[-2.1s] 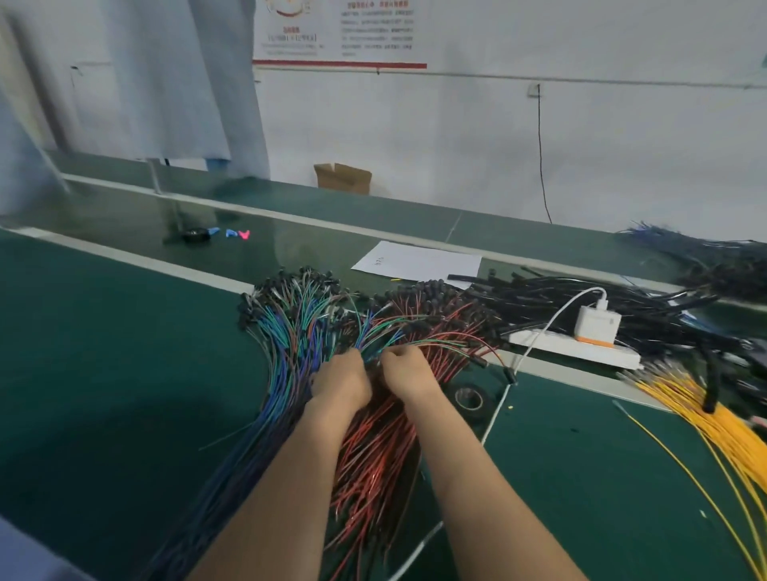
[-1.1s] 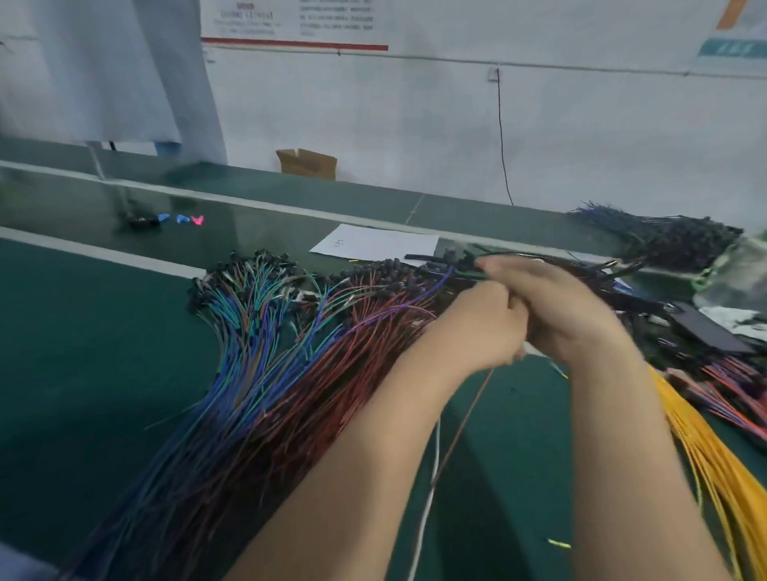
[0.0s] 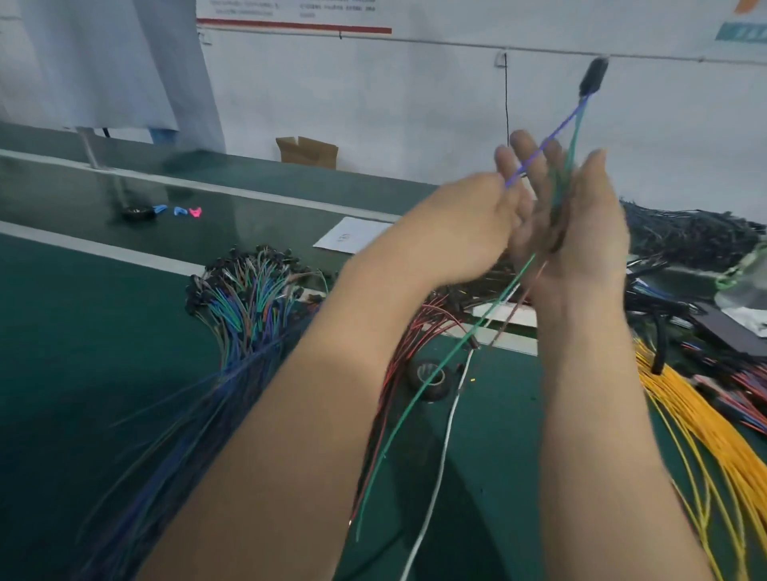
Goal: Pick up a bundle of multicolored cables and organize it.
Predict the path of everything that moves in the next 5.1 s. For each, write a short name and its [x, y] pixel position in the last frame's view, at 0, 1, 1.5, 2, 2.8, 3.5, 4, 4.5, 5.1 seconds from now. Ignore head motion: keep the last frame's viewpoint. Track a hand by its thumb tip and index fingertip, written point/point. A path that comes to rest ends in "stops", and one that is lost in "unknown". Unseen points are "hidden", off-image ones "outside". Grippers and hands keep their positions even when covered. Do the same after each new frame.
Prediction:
bundle of multicolored cables: [533, 254] [508, 323] [531, 325] [548, 320] [475, 326] [717, 402] [759, 460] [532, 466] [521, 480]
left hand: [503, 183]/[507, 226] [349, 343]/[346, 354] [337, 332]/[339, 329] [343, 341]/[341, 344] [281, 371]/[293, 350] [323, 385]/[314, 408] [690, 563]/[658, 542] [582, 414]/[588, 438] [568, 421]/[581, 438]
right hand: [581, 155]/[540, 143] [543, 254]/[547, 252] [592, 246]/[588, 238] [626, 274]/[629, 265] [551, 284]/[549, 275] [700, 230]/[755, 237] [760, 330]/[761, 322] [557, 400]/[545, 417] [583, 397]/[581, 411]

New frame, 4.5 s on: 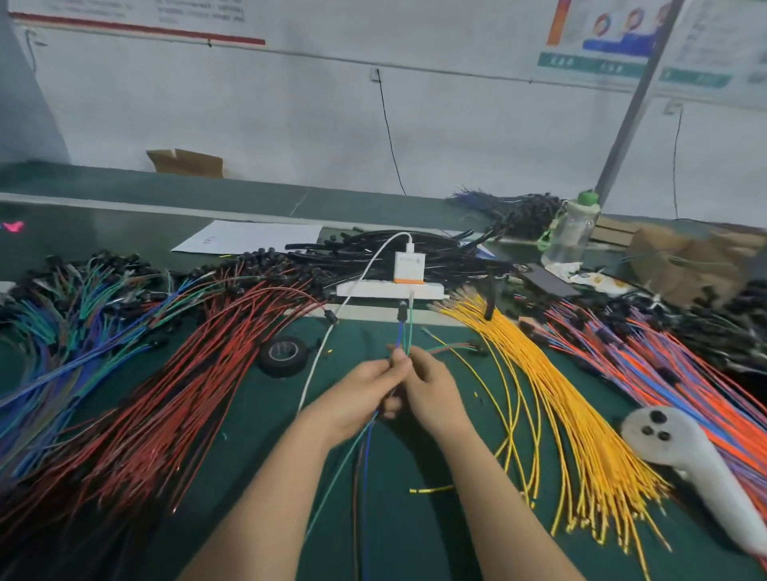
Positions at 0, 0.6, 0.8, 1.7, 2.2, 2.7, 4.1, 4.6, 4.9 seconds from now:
bundle of multicolored cables: [376, 413] [369, 430] [362, 427] [376, 434] [378, 435] [382, 435] [373, 431] stops
left hand: [412, 356]/[419, 376] [406, 367]/[415, 378] [397, 360]/[410, 369] [413, 376]/[421, 378] [415, 376]/[423, 380] [418, 374]/[419, 380] [395, 391]/[405, 388] unknown
right hand: [394, 349]/[388, 367] [416, 343]/[414, 354] [417, 345]/[419, 354] [432, 351]/[431, 353] [425, 349]/[419, 361] [420, 354]/[414, 349] [403, 351]/[402, 352] [259, 303]/[262, 280] [274, 283]/[273, 287]

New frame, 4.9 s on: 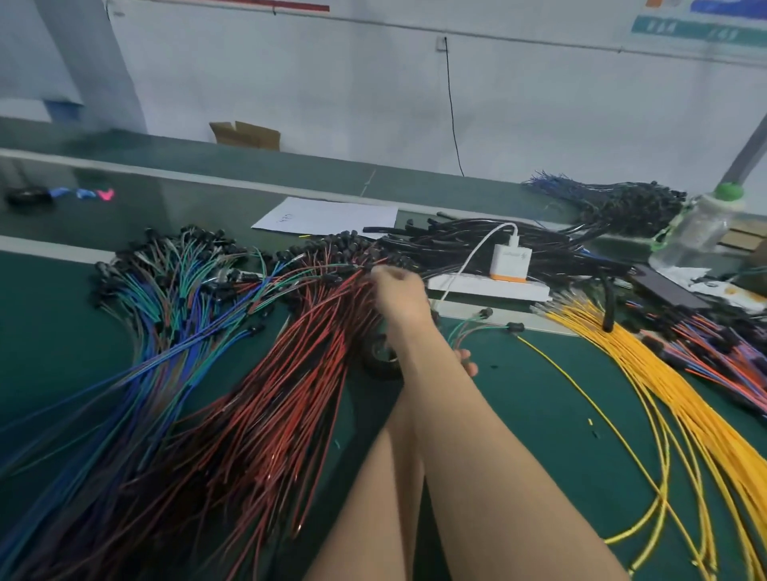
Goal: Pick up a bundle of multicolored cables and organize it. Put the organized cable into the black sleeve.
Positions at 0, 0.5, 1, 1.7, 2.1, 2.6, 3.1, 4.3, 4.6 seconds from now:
bundle of multicolored cables: [491, 449] [490, 445] [505, 447] [483, 438] [490, 447] [552, 378] [700, 421] [568, 320] [617, 309]
right hand: [377, 274]/[370, 277] [620, 270]/[612, 270] [513, 388]/[508, 366] [597, 415]/[608, 398] [613, 396]/[611, 372] [693, 379]/[681, 369] [742, 406]/[753, 391] [641, 299]/[592, 335] [584, 266]/[612, 307]

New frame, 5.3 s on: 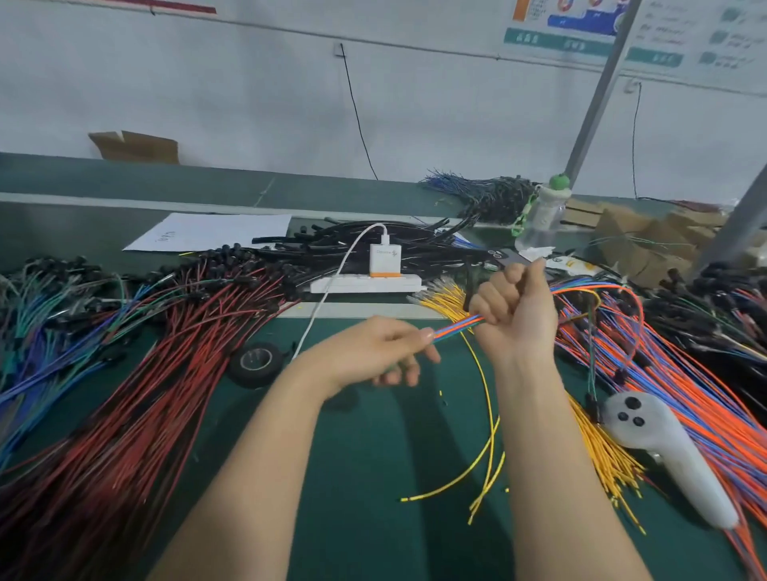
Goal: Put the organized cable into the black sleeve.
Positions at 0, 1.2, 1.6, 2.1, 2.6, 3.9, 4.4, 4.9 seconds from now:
bundle of multicolored cables: [527, 302] [510, 331] [516, 333] [515, 334] [516, 332] [518, 331] [524, 340] [525, 341]
left hand: [435, 327]/[439, 359] [413, 349]/[427, 355] [419, 360]/[429, 359] [421, 374]/[428, 362] [424, 358]/[430, 359] [425, 366]/[432, 365] [429, 375]/[438, 371] [433, 371]/[442, 386]
right hand: [536, 257]/[514, 281] [498, 308]/[471, 322] [507, 311]/[477, 323] [504, 315]/[478, 326] [503, 308]/[474, 323] [505, 308]/[474, 322] [516, 320]/[487, 330] [516, 318]/[488, 326]

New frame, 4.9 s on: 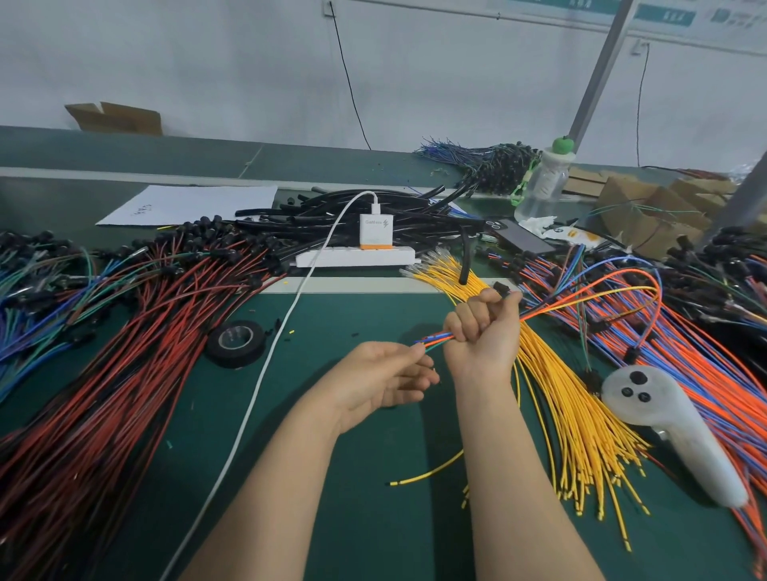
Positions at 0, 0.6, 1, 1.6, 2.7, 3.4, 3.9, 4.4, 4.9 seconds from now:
bundle of multicolored cables: [525, 313] [527, 311] [509, 275] [482, 251] [562, 313] [510, 328] [516, 335] [505, 330] [506, 339]
black tubular sleeve: [465, 256] [465, 256] [465, 256] [452, 242] [401, 205] [302, 299] [303, 301] [280, 293] [320, 345]
left hand: [426, 347]/[435, 362] [430, 353]/[432, 360] [384, 288]/[392, 289] [397, 287]/[406, 287] [457, 265]/[455, 262] [403, 357]/[415, 371] [402, 363]/[413, 365] [416, 376]/[419, 381] [404, 365]/[423, 359]
right hand: [516, 289]/[486, 298] [517, 289]/[488, 297] [487, 267]/[454, 263] [448, 256]/[424, 272] [532, 285]/[491, 295] [487, 301]/[449, 307] [500, 306]/[471, 325] [476, 304]/[457, 329] [475, 303]/[473, 329]

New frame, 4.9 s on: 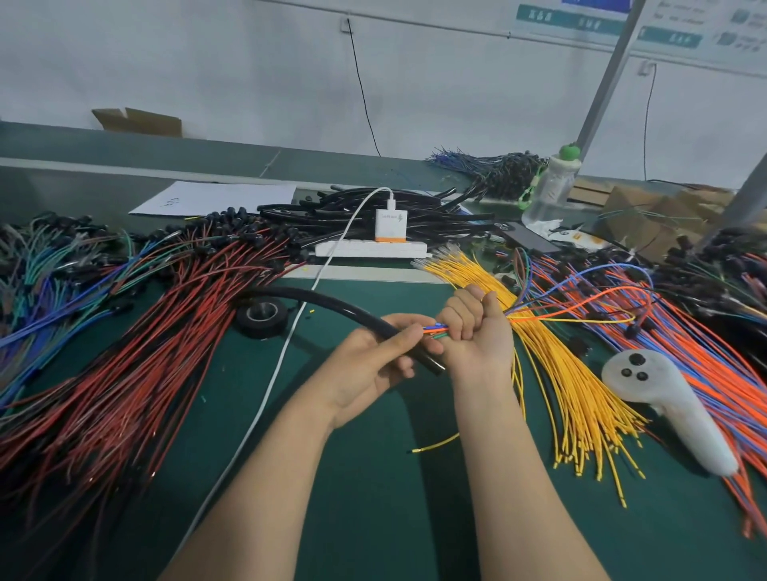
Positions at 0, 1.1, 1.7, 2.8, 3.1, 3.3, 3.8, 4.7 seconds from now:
bundle of multicolored cables: [513, 311] [510, 305] [533, 312] [538, 319] [539, 321] [539, 314] [542, 326] [546, 314]
black tubular sleeve: [345, 309] [345, 299] [316, 281] [296, 330] [291, 344] [286, 330] [292, 341] [300, 360]
left hand: [420, 330]/[436, 328] [426, 332]/[426, 321] [398, 308]/[402, 296] unknown
right hand: [484, 285]/[482, 302] [480, 277]/[467, 294] [510, 281]/[498, 297] unknown

